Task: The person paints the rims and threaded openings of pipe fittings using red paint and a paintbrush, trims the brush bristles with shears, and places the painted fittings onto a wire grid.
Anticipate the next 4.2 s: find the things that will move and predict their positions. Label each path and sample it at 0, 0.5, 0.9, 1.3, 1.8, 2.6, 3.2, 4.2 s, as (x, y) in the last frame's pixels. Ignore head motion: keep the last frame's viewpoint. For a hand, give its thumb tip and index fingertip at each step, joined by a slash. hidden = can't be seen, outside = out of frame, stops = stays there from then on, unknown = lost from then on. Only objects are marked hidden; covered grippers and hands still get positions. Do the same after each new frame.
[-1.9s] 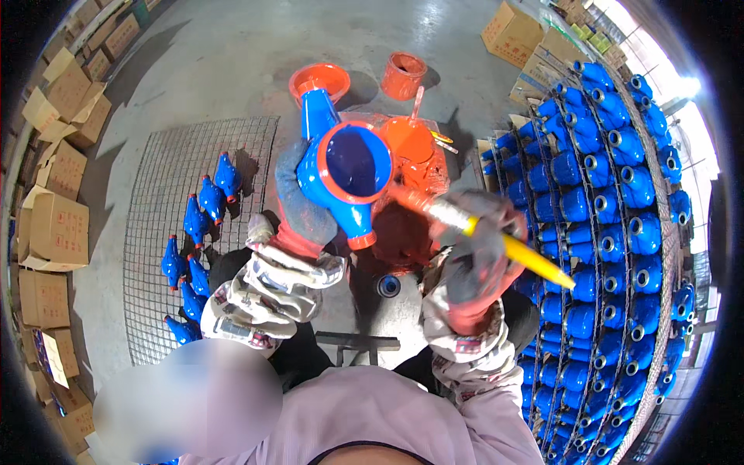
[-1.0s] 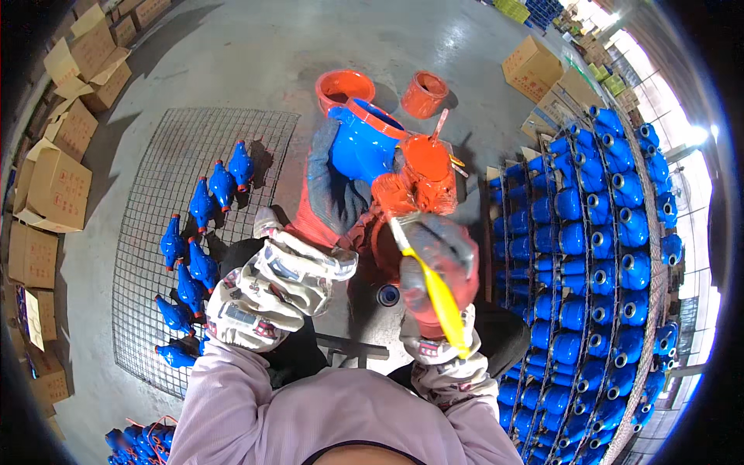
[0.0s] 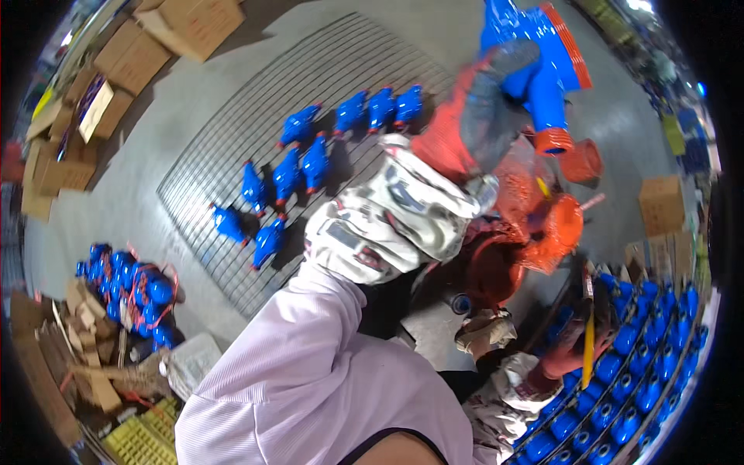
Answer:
yellow-handled paintbrush: (589, 325) (578, 288) (597, 308) hidden hidden (659, 377) (594, 247) (627, 292)
blue pipe fitting: (535, 60) (213, 239) (195, 263) hidden hidden hidden hidden hidden
blue pipe fitting: hidden hidden hidden hidden hidden (690, 351) (589, 142) (611, 236)
left hand: (509, 108)/(507, 62) (222, 240)/(211, 236) (326, 193)/(324, 188) (254, 149)/(261, 135) (341, 70)/(349, 52) (678, 274)/(679, 268) (563, 101)/(575, 115) (597, 267)/(607, 215)
right hand: (585, 311)/(602, 297) (576, 300)/(583, 276) (593, 313)/(601, 294) unknown

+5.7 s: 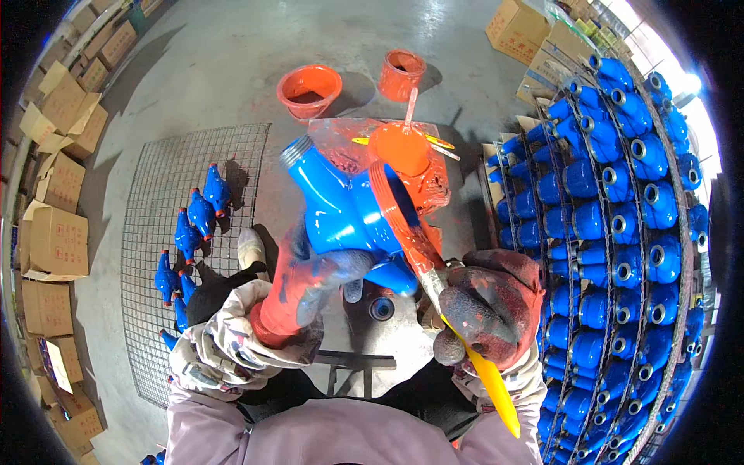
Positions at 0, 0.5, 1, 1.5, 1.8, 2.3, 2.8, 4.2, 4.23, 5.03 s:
yellow-handled paintbrush: (456, 329) (485, 300) (523, 210) (459, 201) (471, 222) (480, 249) (495, 223) (483, 215) (486, 219) (491, 226)
blue pipe fitting: (352, 214) (358, 252) (366, 249) (399, 279) (387, 272) (382, 254) (343, 258) (398, 270) (396, 270) (385, 279)
left hand: (340, 264)/(353, 202) (282, 206)/(392, 220) (339, 259)/(374, 210) (384, 308)/(405, 240) (373, 299)/(391, 232) (392, 290)/(384, 221) (337, 230)/(388, 245) (387, 292)/(404, 239) (385, 290)/(400, 237) (365, 269)/(396, 236)
right hand: (437, 332)/(436, 316) (475, 346)/(489, 269) (542, 205)/(517, 182) (444, 203)/(455, 211) (432, 240)/(442, 220) (466, 255)/(477, 219) (487, 227)/(499, 203) (449, 223)/(456, 206) (446, 231)/(451, 211) (507, 227)/(491, 202)

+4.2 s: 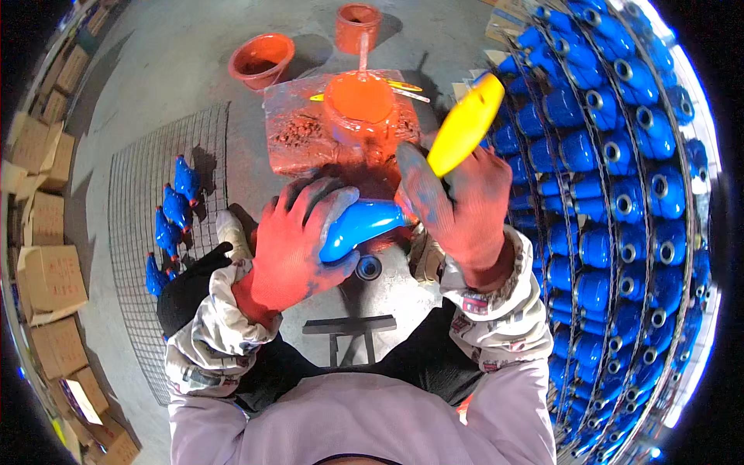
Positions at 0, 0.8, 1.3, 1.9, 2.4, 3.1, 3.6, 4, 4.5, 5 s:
yellow-handled paintbrush: (451, 151) (456, 157) (486, 152) (520, 168) (395, 240) (340, 306) (238, 356) (215, 354) (220, 462) outside
blue pipe fitting: (355, 228) (273, 256) (379, 336) (268, 370) hidden hidden hidden hidden hidden hidden
left hand: (348, 253)/(351, 188) (301, 233)/(346, 188) (277, 292)/(388, 236) (262, 216)/(357, 187) (209, 184)/(273, 164) (126, 171)/(177, 127) (118, 178)/(155, 137) (114, 183)/(151, 136) (30, 265)/(46, 186) unknown
right hand: (401, 173)/(403, 147) (477, 156)/(453, 128) (532, 160)/(471, 122) (524, 174)/(500, 130) (382, 245)/(389, 210) (337, 343)/(365, 254) (233, 374)/(231, 323) (211, 373)/(201, 325) outside/(210, 424) outside

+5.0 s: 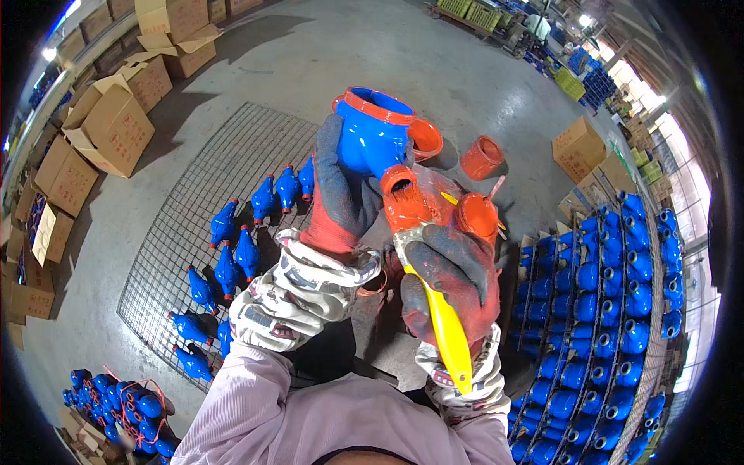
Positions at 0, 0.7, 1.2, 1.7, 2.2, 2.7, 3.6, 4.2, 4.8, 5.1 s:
yellow-handled paintbrush: (423, 285) (489, 306) (481, 319) (526, 302) (531, 275) (581, 341) hidden hidden (537, 267) (517, 233)
blue pipe fitting: (374, 137) (479, 208) (514, 217) (209, 265) (202, 378) (196, 397) hidden hidden hidden hidden
blue pipe fitting: hidden hidden hidden hidden hidden hidden (635, 445) (655, 364) (508, 174) (459, 153)
left hand: (326, 119)/(376, 114) (359, 137)/(414, 133) (368, 135)/(417, 131) (218, 218)/(227, 205) (218, 367)/(210, 367) (247, 233)/(247, 221) (338, 176)/(338, 158) (611, 339)/(617, 309) (493, 154)/(508, 159) (437, 131)/(460, 139)
right hand: (404, 295)/(421, 262) (457, 329)/(497, 286) (456, 334)/(491, 300) (514, 299)/(520, 275) (529, 289)/(532, 263) (567, 338)/(575, 320) unknown

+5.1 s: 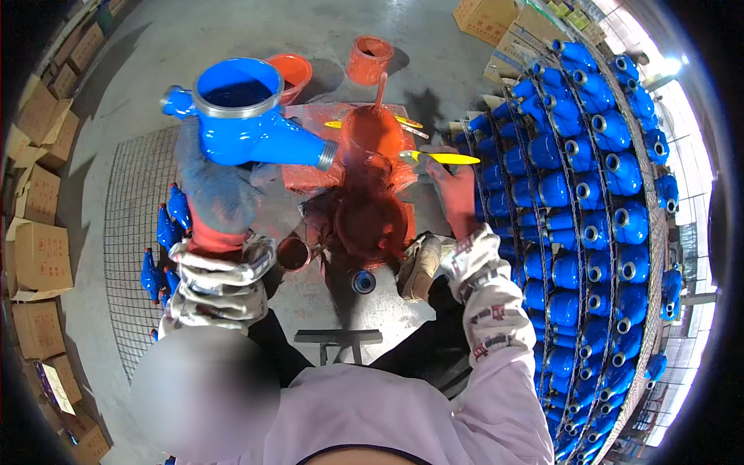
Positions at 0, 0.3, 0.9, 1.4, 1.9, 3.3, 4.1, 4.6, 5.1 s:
yellow-handled paintbrush: (432, 157) (409, 150) (443, 147) (505, 169) (524, 174) (469, 258) (503, 180) (455, 174) (456, 227)
blue pipe fitting: (244, 119) (247, 118) (269, 115) (412, 227) (431, 250) (375, 200) (388, 207) (400, 242) (377, 216)
left hand: (185, 119)/(237, 96) (189, 124)/(229, 100) (223, 122)/(260, 101) (427, 229)/(398, 160) (415, 276)/(434, 217) (323, 170)/(371, 170) (393, 222)/(383, 179) (386, 271)/(406, 206) (385, 250)/(369, 183)
right hand: (425, 160)/(425, 152) (403, 153)/(403, 145) (443, 157)/(442, 147) (503, 158)/(492, 150) (505, 173)/(500, 170) (450, 272)/(455, 240) (501, 173)/(488, 163) (442, 177)/(446, 178) (432, 226)/(443, 207)

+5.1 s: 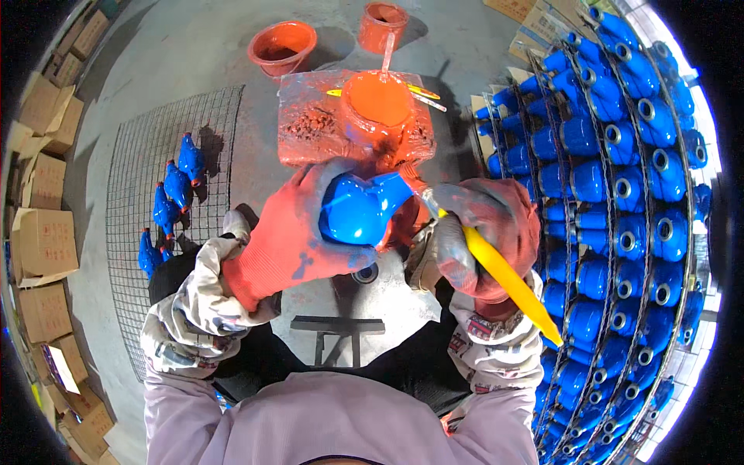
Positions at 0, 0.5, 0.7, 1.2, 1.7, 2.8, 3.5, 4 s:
yellow-handled paintbrush: (471, 238) (537, 185) (536, 195) (525, 193) (524, 156) (470, 162) (461, 235) (509, 182)
blue pipe fitting: (359, 209) (366, 237) (366, 235) (316, 223) (317, 132) (401, 238) (358, 201) (368, 231)
left hand: (368, 257)/(349, 162) (295, 182)/(384, 175) (311, 184)/(382, 176) (302, 174)/(383, 218) (291, 167)/(302, 81) (384, 261)/(413, 200) (357, 233)/(348, 165) (353, 235)/(372, 186)
right hand: (435, 233)/(452, 205) (548, 185)/(536, 157) (517, 196)/(533, 156) (517, 201)/(527, 164) (509, 149)/(496, 128) (459, 156)/(469, 166) (415, 228)/(446, 192) (513, 181)/(499, 140)

